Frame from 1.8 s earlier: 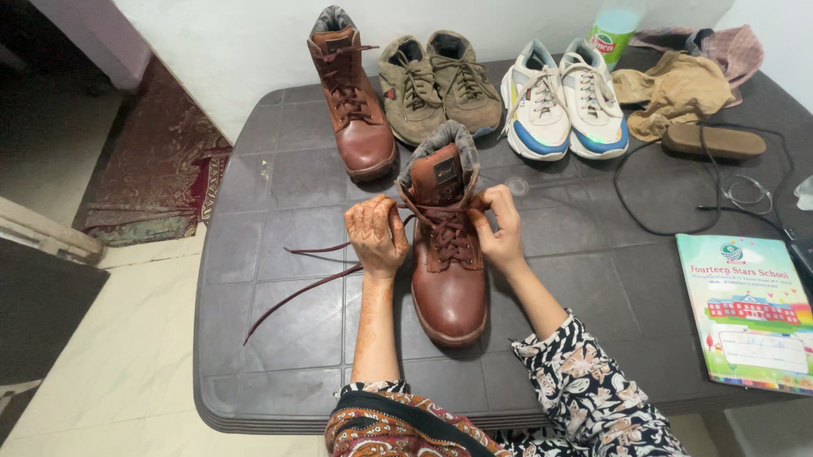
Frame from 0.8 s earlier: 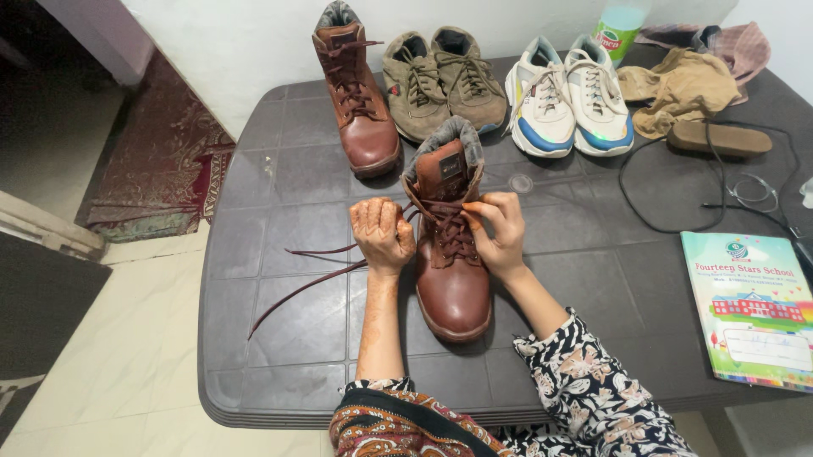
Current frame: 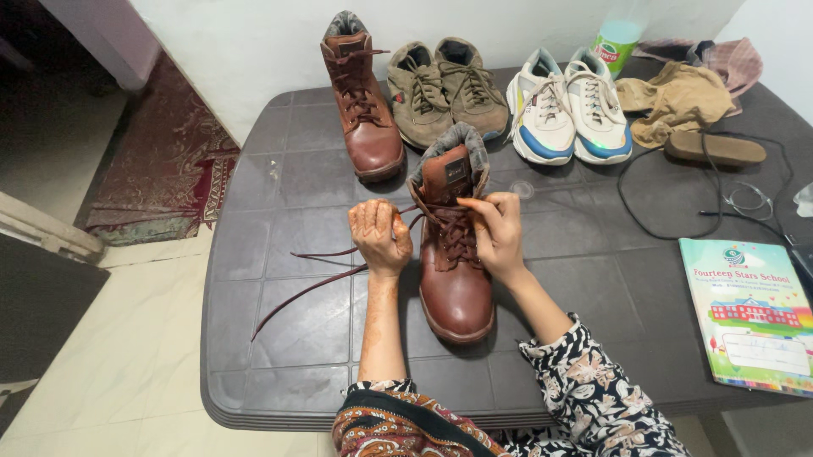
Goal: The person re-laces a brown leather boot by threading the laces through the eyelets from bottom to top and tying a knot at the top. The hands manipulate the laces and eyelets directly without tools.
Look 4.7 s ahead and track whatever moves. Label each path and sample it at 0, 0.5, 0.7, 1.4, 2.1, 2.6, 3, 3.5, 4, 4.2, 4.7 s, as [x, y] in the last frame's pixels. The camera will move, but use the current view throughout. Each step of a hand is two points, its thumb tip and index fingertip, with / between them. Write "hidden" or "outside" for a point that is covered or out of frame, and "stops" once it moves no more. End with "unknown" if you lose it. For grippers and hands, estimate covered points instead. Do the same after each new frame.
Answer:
left hand: [401, 216]/[395, 213] [396, 213]/[391, 212] [395, 211]/[392, 209] [394, 206]/[398, 216] [409, 211]/[408, 211] [407, 208]/[408, 208] [366, 203]/[361, 206] [363, 212]/[351, 201] [425, 227]/[418, 212] [421, 241]/[419, 235] [342, 453]/[342, 442]
right hand: [477, 218]/[466, 202] [478, 213]/[484, 204] [476, 214]/[484, 208] [467, 223]/[482, 209] [459, 230]/[471, 210] [459, 231]/[475, 211] [459, 230]/[479, 209] stops

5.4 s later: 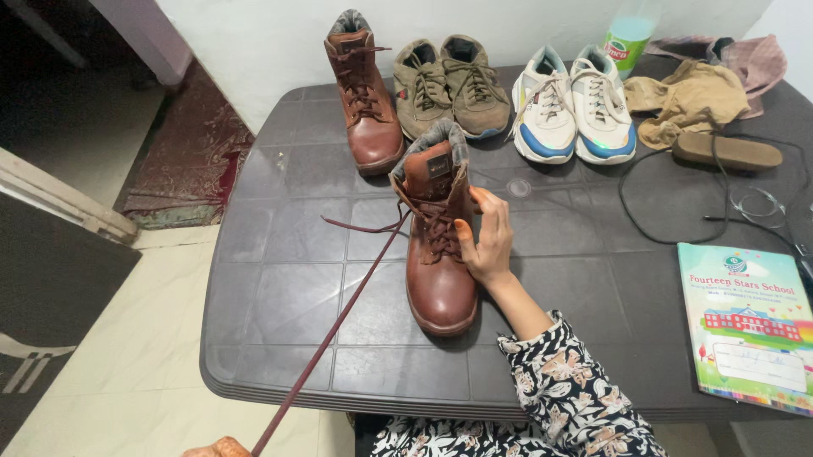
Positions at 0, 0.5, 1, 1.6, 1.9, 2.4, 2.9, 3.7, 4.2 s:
left hand: outside/[263, 445] [376, 285]/[376, 269] [443, 192]/[449, 181] [445, 189]/[452, 174] [446, 192]/[452, 174] [362, 188]/[364, 183] [373, 203]/[378, 198] [393, 210]/[398, 200] [380, 207]/[380, 203]
right hand: [457, 219]/[474, 190] [461, 217]/[471, 192] [467, 212]/[472, 188] [467, 200]/[470, 189] [473, 195]/[473, 192] [523, 181]/[521, 180] [615, 180]/[611, 180] [495, 198]/[498, 179] [508, 188]/[505, 181]

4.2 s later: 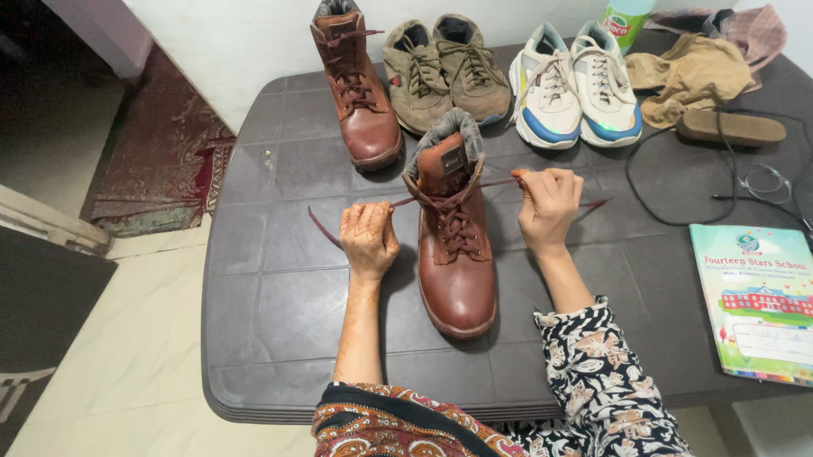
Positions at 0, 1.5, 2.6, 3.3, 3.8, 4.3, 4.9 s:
left hand: [389, 210]/[389, 205] [233, 251]/[233, 243] [387, 203]/[381, 186] [399, 202]/[389, 183] [400, 201]/[391, 183] [377, 193]/[372, 187] [298, 204]/[294, 204]
right hand: [520, 181]/[517, 175] [740, 314]/[726, 302] [452, 246]/[451, 235] [415, 191]/[413, 182] [412, 192]/[410, 178] [467, 212]/[458, 197] [500, 214]/[512, 186]

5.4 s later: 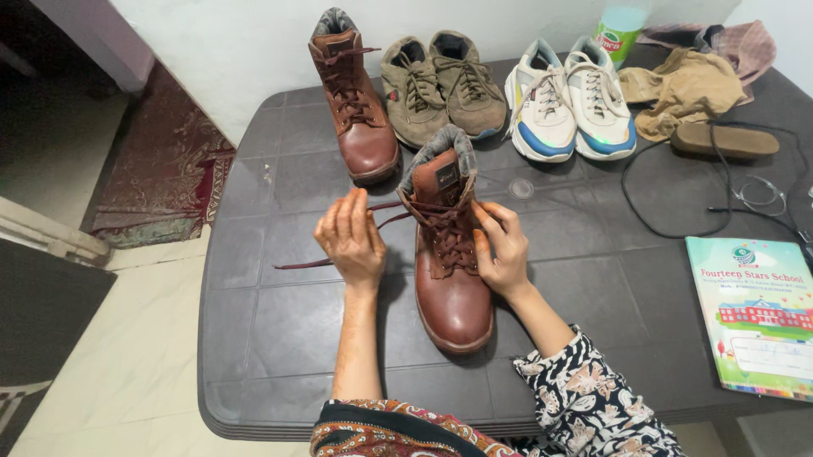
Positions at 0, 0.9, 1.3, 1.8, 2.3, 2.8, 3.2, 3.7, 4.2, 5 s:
left hand: [369, 210]/[361, 189] [395, 219]/[397, 202] [398, 218]/[398, 198] [408, 229]/[403, 222] [394, 384]/[388, 378] [368, 356]/[366, 350] [400, 290]/[379, 266] [390, 444]/[400, 395] [394, 430]/[406, 392] [439, 217]/[437, 207]
right hand: [479, 231]/[477, 206] [456, 244]/[473, 207] [456, 245]/[470, 208] [457, 245]/[474, 209] [456, 244]/[470, 213] [456, 242]/[471, 209] [459, 240]/[472, 212] [460, 238]/[472, 213] [463, 240]/[477, 202] [465, 234]/[476, 195]

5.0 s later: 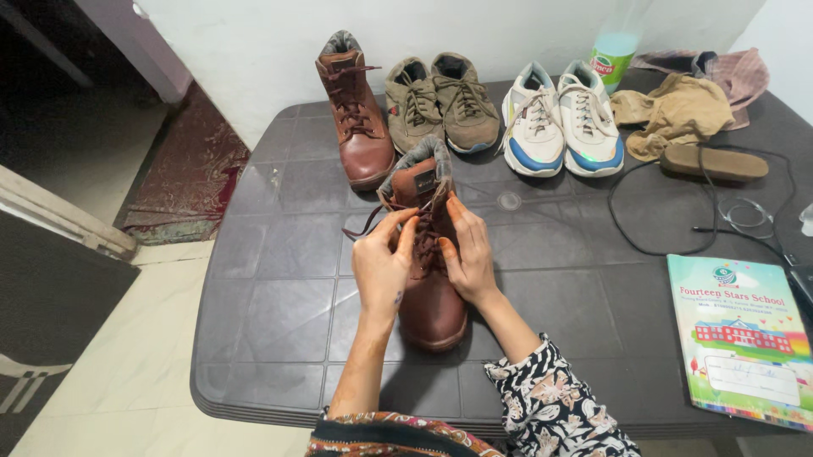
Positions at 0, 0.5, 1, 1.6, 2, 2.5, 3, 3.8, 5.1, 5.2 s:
left hand: [413, 219]/[412, 211] [422, 199]/[427, 192] [427, 204]/[432, 196] [429, 223]/[421, 200] [324, 209]/[324, 199] [344, 231]/[350, 219] [352, 237]/[356, 225] [367, 234]/[363, 216] [250, 238]/[249, 229] [247, 242]/[244, 230]
right hand: [442, 239]/[452, 202] [444, 238]/[452, 201] [442, 237]/[449, 202] [445, 238]/[455, 201] [448, 237]/[457, 203] [455, 215]/[460, 189] [464, 208]/[467, 207] [507, 206]/[514, 186] [579, 211]/[573, 205] [582, 213]/[575, 204]

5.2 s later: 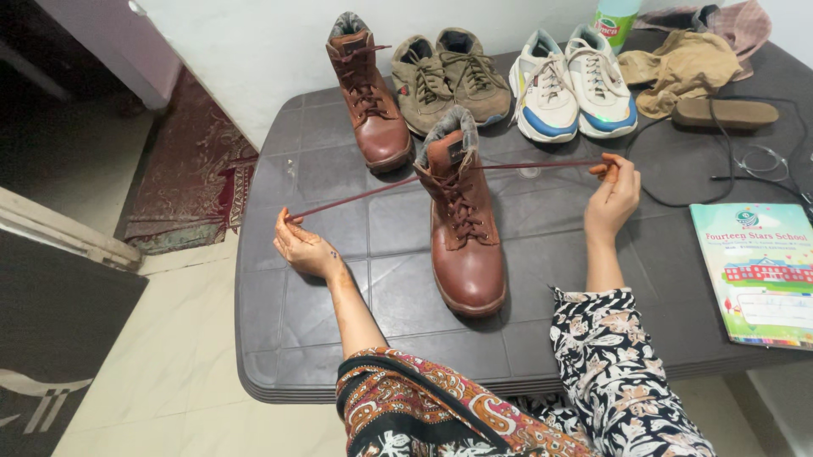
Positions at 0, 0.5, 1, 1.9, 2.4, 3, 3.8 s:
left hand: [289, 221]/[284, 210] [280, 228]/[281, 215] [308, 218]/[304, 209] [415, 192]/[405, 179] [406, 187]/[404, 190] [448, 264]/[456, 277] [459, 287]/[454, 275]
right hand: [614, 165]/[607, 157] [630, 163]/[617, 162] [596, 169]/[591, 165] [500, 183]/[494, 176] [503, 179]/[495, 176] [487, 235]/[483, 238] [469, 236]/[460, 241]

